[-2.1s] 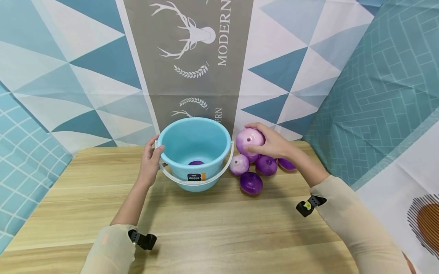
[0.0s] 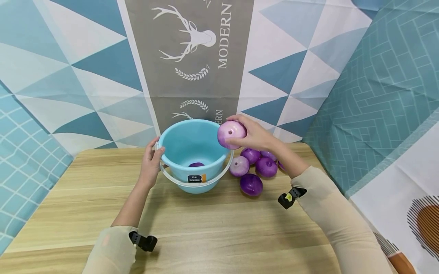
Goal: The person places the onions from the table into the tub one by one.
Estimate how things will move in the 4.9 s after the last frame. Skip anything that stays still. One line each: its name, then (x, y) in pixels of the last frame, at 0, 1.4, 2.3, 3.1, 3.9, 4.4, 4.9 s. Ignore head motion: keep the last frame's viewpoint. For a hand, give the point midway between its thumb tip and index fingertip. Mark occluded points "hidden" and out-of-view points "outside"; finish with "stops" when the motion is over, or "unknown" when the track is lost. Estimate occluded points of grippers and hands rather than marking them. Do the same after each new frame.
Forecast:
pale purple onion: (232, 135) (217, 138) (209, 139) (203, 141) (200, 143) (197, 143) (195, 142)
right hand: (223, 130) (208, 133) (200, 134) (194, 137) (191, 139) (188, 138) (186, 138)

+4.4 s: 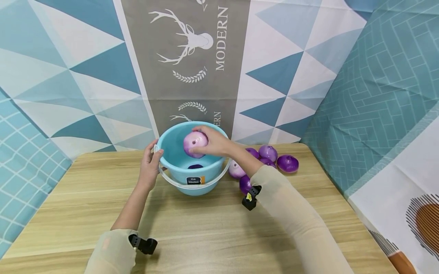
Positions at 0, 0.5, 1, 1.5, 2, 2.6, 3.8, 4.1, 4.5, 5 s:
pale purple onion: (195, 145) (193, 144) (190, 144) (190, 146) (190, 147) (190, 151) (184, 166) stops
right hand: (187, 140) (184, 140) (181, 140) (181, 143) (181, 144) (182, 148) (184, 143) (188, 141) (195, 136) (209, 132)

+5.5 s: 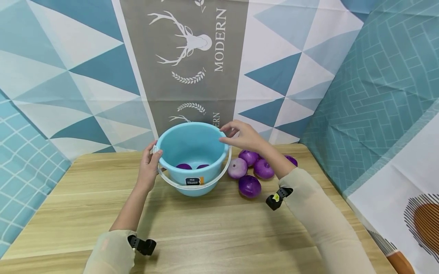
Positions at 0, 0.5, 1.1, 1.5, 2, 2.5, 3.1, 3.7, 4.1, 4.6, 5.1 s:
dark purple onion with a pale side: (250, 186) (250, 186) (250, 186) (250, 186) (250, 186) (250, 186) (250, 186) (246, 181) (246, 181) (244, 181) (246, 176)
right hand: (217, 136) (226, 140) (233, 149) (235, 156) (240, 167) (240, 175) (240, 182) (241, 185) (239, 186) (238, 188) (243, 181)

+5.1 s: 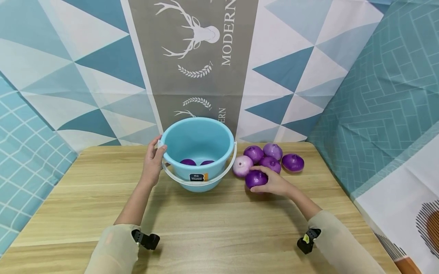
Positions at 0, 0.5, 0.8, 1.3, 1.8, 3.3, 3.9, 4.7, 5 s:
dark purple onion with a pale side: (257, 180) (262, 167) (263, 162) (261, 154) (257, 147) (235, 135) (228, 131) (213, 130) (210, 129)
right hand: (248, 179) (255, 165) (257, 158) (256, 149) (251, 142) (229, 127) (221, 124) (206, 124) (203, 123)

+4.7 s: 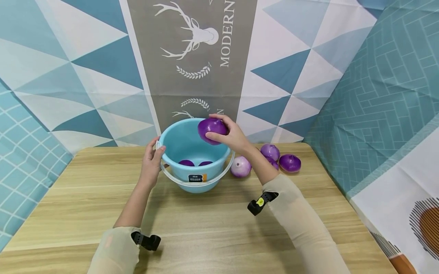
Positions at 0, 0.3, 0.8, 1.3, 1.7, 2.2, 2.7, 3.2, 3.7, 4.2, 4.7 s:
dark purple onion with a pale side: (213, 131) (210, 130) (204, 131) (201, 131) (201, 132) (200, 133) (198, 136) (198, 138) (200, 156) stops
right hand: (205, 125) (202, 123) (196, 125) (192, 125) (192, 126) (190, 129) (188, 133) (188, 134) (188, 135) (189, 134) (192, 131)

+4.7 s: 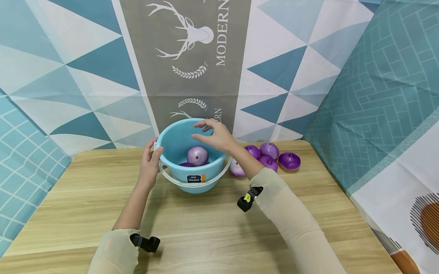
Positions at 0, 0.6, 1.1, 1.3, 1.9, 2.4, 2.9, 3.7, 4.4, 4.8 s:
right hand: (189, 131) (199, 129) (210, 126) (215, 126) (226, 126) (235, 127) (243, 129) (257, 133) (272, 137) (279, 141)

